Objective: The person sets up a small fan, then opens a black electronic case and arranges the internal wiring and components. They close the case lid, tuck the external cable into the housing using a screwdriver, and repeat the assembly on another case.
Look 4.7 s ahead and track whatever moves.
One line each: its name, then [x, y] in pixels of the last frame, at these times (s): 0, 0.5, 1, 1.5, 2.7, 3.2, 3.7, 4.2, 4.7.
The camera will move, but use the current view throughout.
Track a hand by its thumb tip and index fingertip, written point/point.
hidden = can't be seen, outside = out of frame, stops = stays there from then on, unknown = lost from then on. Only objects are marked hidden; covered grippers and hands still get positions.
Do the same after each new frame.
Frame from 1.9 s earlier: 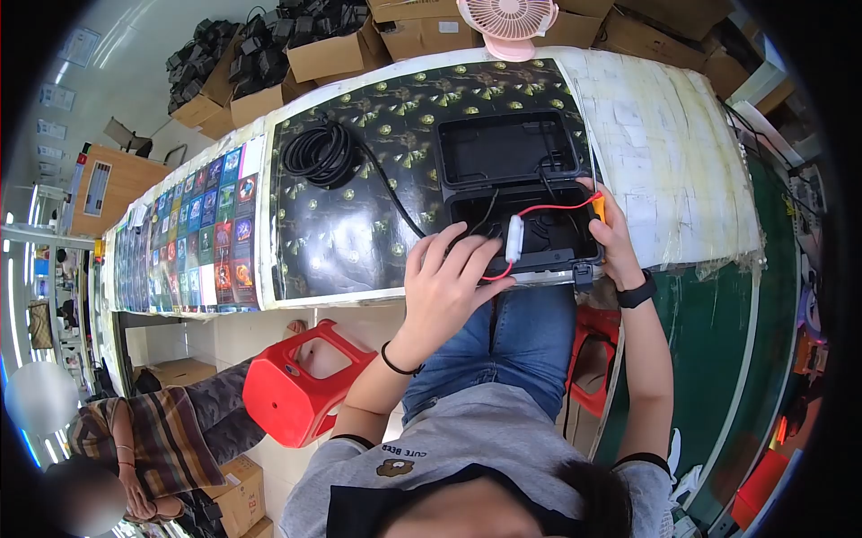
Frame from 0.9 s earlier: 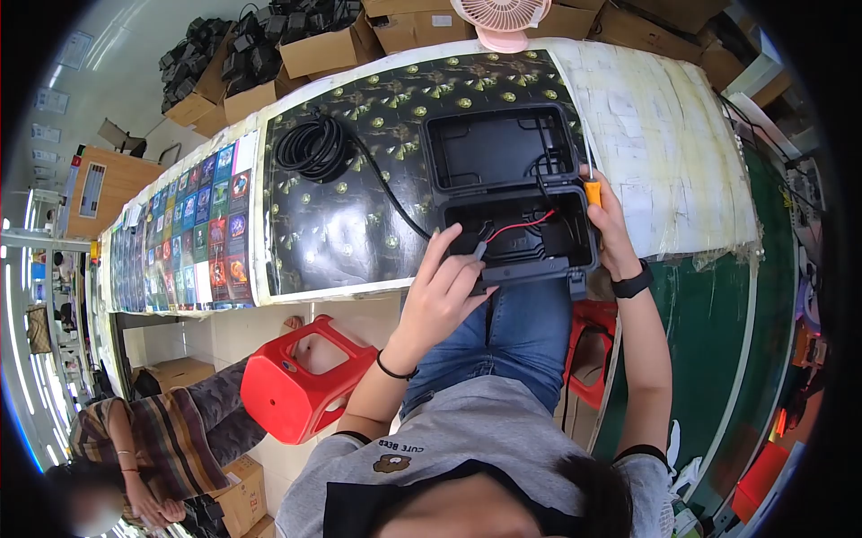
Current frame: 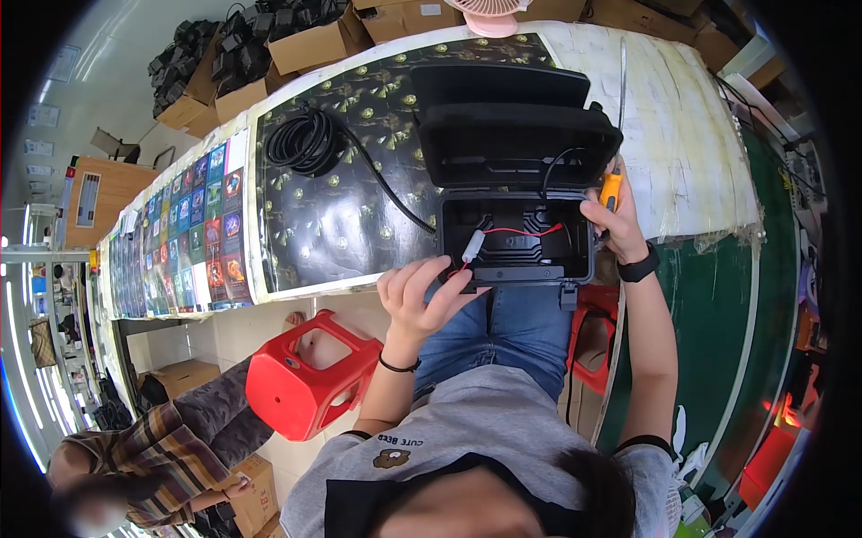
black hinged case with solar panel: [517, 195] [514, 191] [514, 189] [513, 183] [503, 186] [500, 184] [503, 189] [503, 186] [460, 166]
long orange-handled screwdriver: [614, 175] [632, 177] [639, 163] [626, 161] [628, 184] [619, 187] [643, 185] [615, 173] [542, 120]
left hand: [478, 282]/[468, 271] [475, 272]/[451, 252] [482, 242]/[435, 209] [474, 223]/[439, 200] [477, 235]/[436, 188] [486, 244]/[442, 199] [487, 252]/[450, 220] [481, 241]/[446, 200] [451, 231]/[401, 166]
right hand: [580, 202]/[598, 165] [587, 204]/[619, 172] [606, 204]/[627, 158] [591, 180]/[614, 158] [578, 208]/[610, 178] [569, 208]/[599, 179] [582, 199]/[618, 176] [575, 184]/[597, 167] [515, 134]/[526, 122]

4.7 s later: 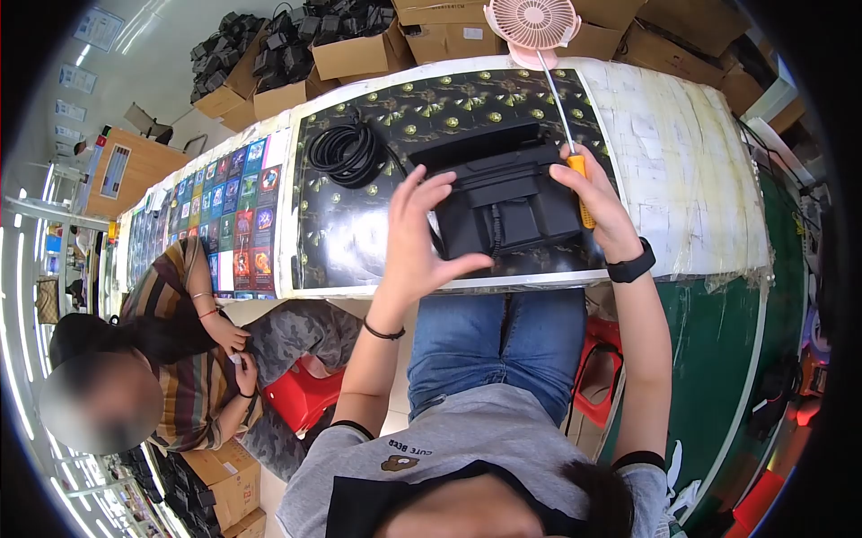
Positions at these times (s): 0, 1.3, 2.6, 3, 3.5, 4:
black hinged case with solar panel: [498, 191] [468, 164] [453, 146] [449, 144] [447, 151] [443, 153]
long orange-handled screwdriver: [575, 156] [572, 161] [556, 220] [551, 227] [561, 236] [544, 248]
left hand: [484, 250]/[446, 185] [510, 192]/[505, 128] [435, 171]/[395, 135] [446, 187]/[409, 154] [443, 193]/[412, 172] [446, 201]/[422, 187]
right hand: [550, 167]/[560, 156] [549, 176]/[555, 161] [560, 234]/[555, 206] [549, 237]/[546, 208] [561, 243]/[556, 224] [543, 258]/[542, 230]

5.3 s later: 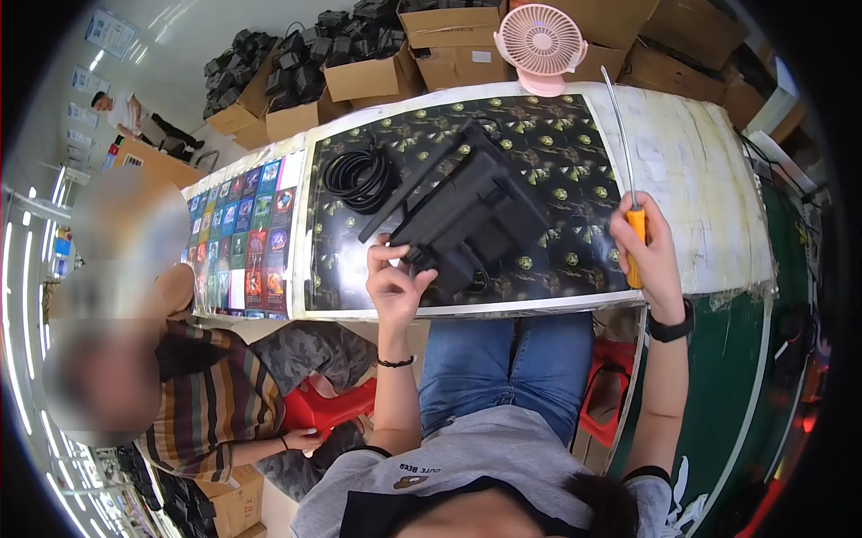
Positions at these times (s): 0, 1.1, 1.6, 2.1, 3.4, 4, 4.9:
black hinged case with solar panel: [462, 215] [517, 251] [524, 262] [310, 235] [213, 225] stops
black hinged case with solar panel: hidden hidden hidden [812, 325] [789, 322] [698, 201] [676, 232]
long orange-handled screwdriver: [634, 208] [628, 223] [614, 216] [766, 232] [803, 318] [659, 255] [760, 271]
red wire with white fuse holder: hidden hidden hidden hidden [786, 284] [589, 250] hidden
left hand: [437, 273]/[413, 293] [491, 295]/[429, 222] [475, 308]/[462, 278] [305, 259]/[255, 271] [415, 248]/[412, 234] [429, 255]/[420, 235] [604, 288]/[628, 269]
right hand: [611, 223]/[615, 213] [586, 225]/[613, 218] [589, 225]/[599, 213] [759, 211]/[756, 205] [797, 308]/[799, 329] [659, 254]/[672, 242] [754, 264]/[760, 269]

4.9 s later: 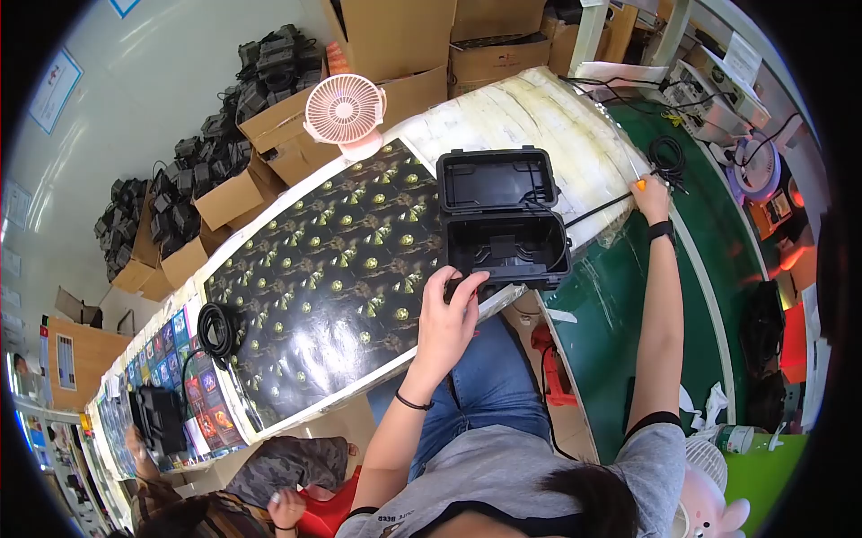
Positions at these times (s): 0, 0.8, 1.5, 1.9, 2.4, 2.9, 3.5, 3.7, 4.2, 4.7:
black hinged case with solar panel: [501, 219] [466, 240] [369, 307] [369, 307] [368, 315] [368, 310] [367, 292] [368, 293] [369, 302] [372, 304]
long orange-handled screwdriver: [640, 182] [570, 141] [512, 216] [477, 222] [448, 225] [451, 228] [451, 223] [452, 222] [453, 228] [460, 231]
coiled black cable: [667, 161] [532, 169] [525, 208] stops
red wire with white fuse holder: hidden hidden [331, 370] [355, 297] [385, 341] [385, 342] [375, 326] [380, 327] [391, 341] [391, 344]
left hand: [473, 299]/[482, 273] [446, 323]/[457, 300] [326, 369]/[315, 346] [344, 335]/[338, 315] [418, 374]/[394, 360] [401, 396]/[359, 374] [380, 377]/[365, 366] [384, 375]/[366, 364] [385, 374]/[373, 368] [385, 368]/[370, 358]
right hand: [630, 180]/[639, 179] [552, 151]/[551, 144] [495, 237]/[491, 223] [474, 233]/[461, 221] [428, 236]/[438, 232] [428, 256]/[445, 236] [432, 252]/[447, 230] [431, 255]/[450, 231] [427, 255]/[450, 236] [431, 259]/[454, 238]

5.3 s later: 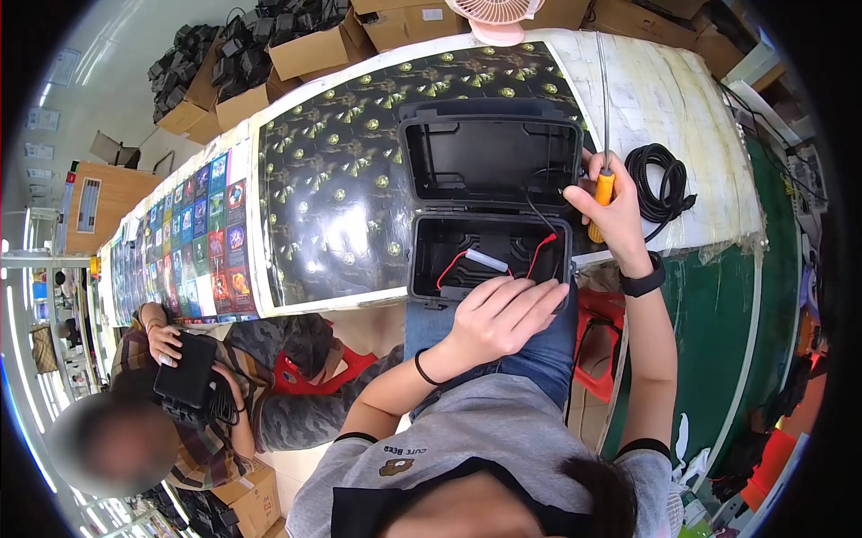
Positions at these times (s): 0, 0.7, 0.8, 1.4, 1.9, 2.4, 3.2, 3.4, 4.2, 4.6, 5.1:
black hinged case with solar panel: [490, 208] [488, 204] [486, 212] [484, 229] [482, 211] [481, 210] [486, 185] [487, 190] [488, 191] [471, 182] [480, 189]
long orange-handled screwdriver: [606, 172] [621, 188] [626, 190] [628, 194] [617, 185] [618, 185] [628, 195] [604, 198] [592, 150] [549, 126] [551, 129]
left hand: [547, 304]/[561, 285] [561, 288]/[567, 266] [561, 289]/[573, 268] [461, 285]/[397, 277] [456, 254]/[405, 236] [456, 258]/[417, 221] [492, 248]/[437, 191] [495, 258]/[443, 211] [483, 254]/[444, 203] [475, 245]/[444, 197] [476, 245]/[452, 205]
right hand: [564, 189]/[593, 180] [585, 211]/[609, 190] [601, 214]/[615, 190] [577, 225]/[616, 196] [569, 209]/[603, 187] [572, 208]/[603, 188] [585, 194]/[614, 203] [566, 210]/[593, 209] [547, 162]/[577, 157] [517, 142]/[531, 128] [521, 154]/[534, 134]

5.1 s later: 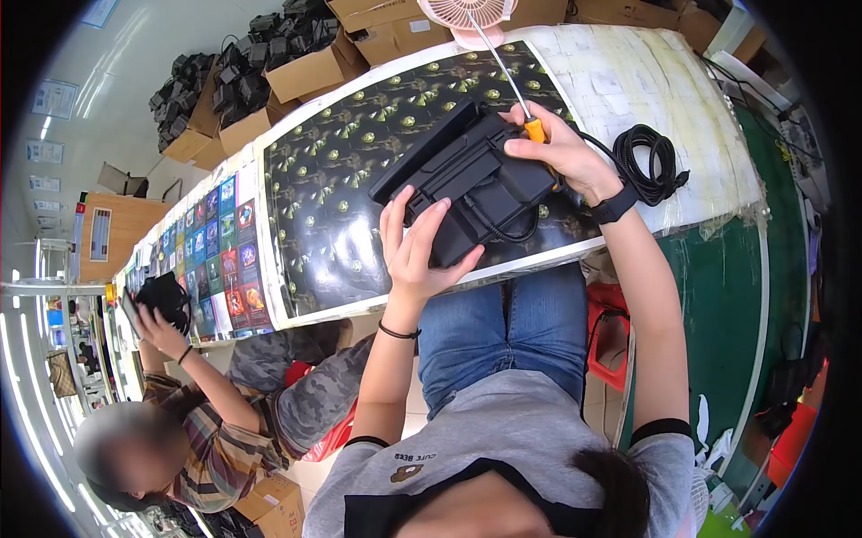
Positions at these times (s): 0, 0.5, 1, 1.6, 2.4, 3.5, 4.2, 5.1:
black hinged case with solar panel: [467, 184] [420, 175] [421, 169] [420, 172] [407, 169] [404, 171] [403, 172] [405, 207]
long orange-handled screwdriver: [531, 121] [565, 142] [588, 202] [562, 217] [527, 225] [522, 252] [520, 236] [592, 173]
left hand: [472, 240]/[444, 203] [442, 224]/[413, 195] [438, 192]/[432, 171] [425, 154]/[416, 105] [392, 195]/[316, 174] [397, 203]/[311, 183] [394, 205]/[325, 183] [403, 274]/[330, 272]
right hand: [504, 148]/[516, 128] [548, 155]/[538, 130] [592, 215]/[581, 181] [572, 231]/[562, 204] [540, 238]/[527, 211] [525, 264]/[507, 228] [528, 252]/[500, 219] [586, 195]/[574, 165]

